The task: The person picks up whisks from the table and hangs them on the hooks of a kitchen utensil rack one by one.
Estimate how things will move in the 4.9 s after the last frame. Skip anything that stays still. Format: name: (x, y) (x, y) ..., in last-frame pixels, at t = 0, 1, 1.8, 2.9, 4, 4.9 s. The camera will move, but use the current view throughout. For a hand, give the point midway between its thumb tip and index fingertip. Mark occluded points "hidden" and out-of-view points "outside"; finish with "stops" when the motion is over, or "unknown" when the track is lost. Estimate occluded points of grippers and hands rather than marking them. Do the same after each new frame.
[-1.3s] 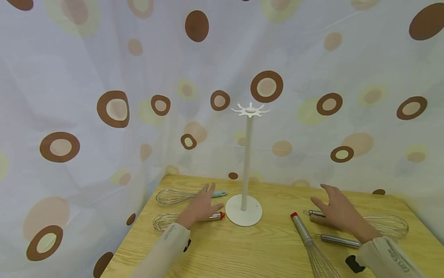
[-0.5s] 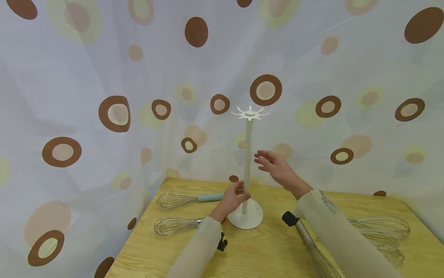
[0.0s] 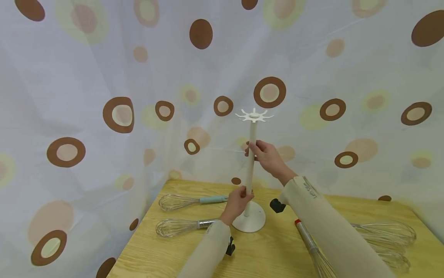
white utensil rack: (250, 173) (260, 185) (266, 193) (270, 195) stops
left hand: (258, 191) (266, 210) (271, 220) (262, 182) (268, 130) (267, 132)
right hand: (251, 144) (262, 155) (267, 162) (289, 172) (320, 217) (309, 233)

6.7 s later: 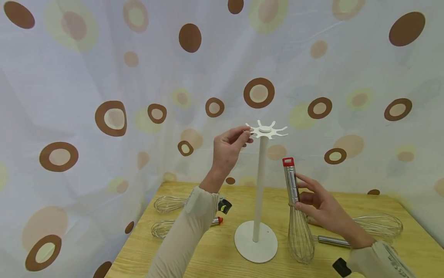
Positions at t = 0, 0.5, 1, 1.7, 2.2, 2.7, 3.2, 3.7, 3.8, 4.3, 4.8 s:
large red-capped steel whisk: (295, 205) (286, 190) (275, 187) (267, 182) (260, 177) stops
right hand: (299, 187) (291, 174) (282, 170) (278, 171) (290, 182) (309, 202) (325, 225) (333, 235) (334, 235) (332, 237) (326, 234)

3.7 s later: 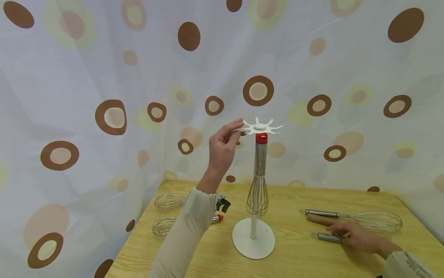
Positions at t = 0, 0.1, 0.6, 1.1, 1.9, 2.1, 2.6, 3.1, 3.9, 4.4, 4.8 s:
small steel whisk: (339, 239) (338, 239) (341, 239) (338, 236) (318, 222) (313, 221) (301, 201) (280, 176) (271, 167) (258, 173) (258, 173)
left hand: (246, 128) (246, 130) (255, 133) (256, 133) (253, 132) (253, 132) (252, 132) (251, 132) (250, 132) stops
right hand: (333, 231) (333, 232) (332, 234) (326, 231) (308, 216) (306, 213) (297, 192) (282, 165) (274, 156) (281, 166) (301, 187)

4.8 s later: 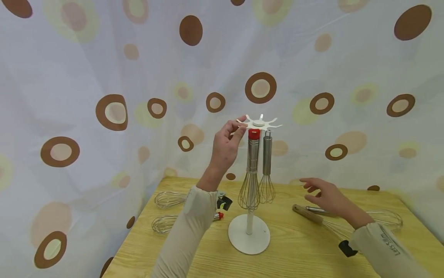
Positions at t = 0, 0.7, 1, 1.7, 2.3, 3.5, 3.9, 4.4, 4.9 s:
wooden-handled whisk: (321, 221) (315, 217) (314, 219) (312, 222) (304, 208) (291, 166) (285, 165) (281, 166) (266, 170)
right hand: (303, 186) (309, 210) (308, 212) (305, 212) (292, 192) (290, 148) (285, 149) (281, 151) (292, 160)

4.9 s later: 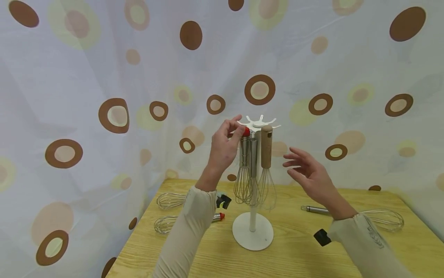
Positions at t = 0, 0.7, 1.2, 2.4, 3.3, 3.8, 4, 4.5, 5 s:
long steel whisk: (361, 215) (361, 215) (338, 216) (326, 216) (316, 201) (298, 177) (294, 174) (282, 171) (271, 174)
right hand: (290, 159) (320, 194) (326, 207) (318, 212) (303, 188) (294, 166) (291, 159) (282, 151) (274, 153)

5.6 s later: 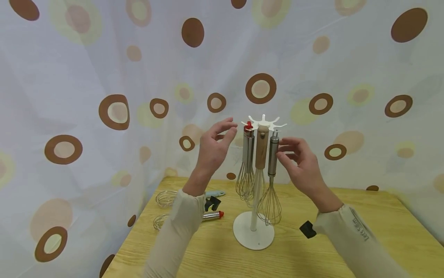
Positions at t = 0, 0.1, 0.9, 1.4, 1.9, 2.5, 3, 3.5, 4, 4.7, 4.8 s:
white utensil rack: (257, 186) (257, 186) (256, 186) (256, 185) (257, 185) (257, 188) (259, 189) (262, 191) stops
short red-capped steel whisk: (204, 217) (204, 217) (204, 217) (202, 217) (202, 214) (205, 193) (220, 168) (228, 160) (237, 160) (245, 167) (246, 168)
left hand: (241, 129) (232, 134) (218, 207) (215, 211) (217, 211) (222, 182) (231, 154) (244, 143) (253, 145) (255, 149) (256, 150)
right hand: (283, 147) (286, 142) (279, 133) (279, 132) (283, 132) (284, 130) (289, 128) (293, 127) (294, 127) (295, 123) (298, 122)

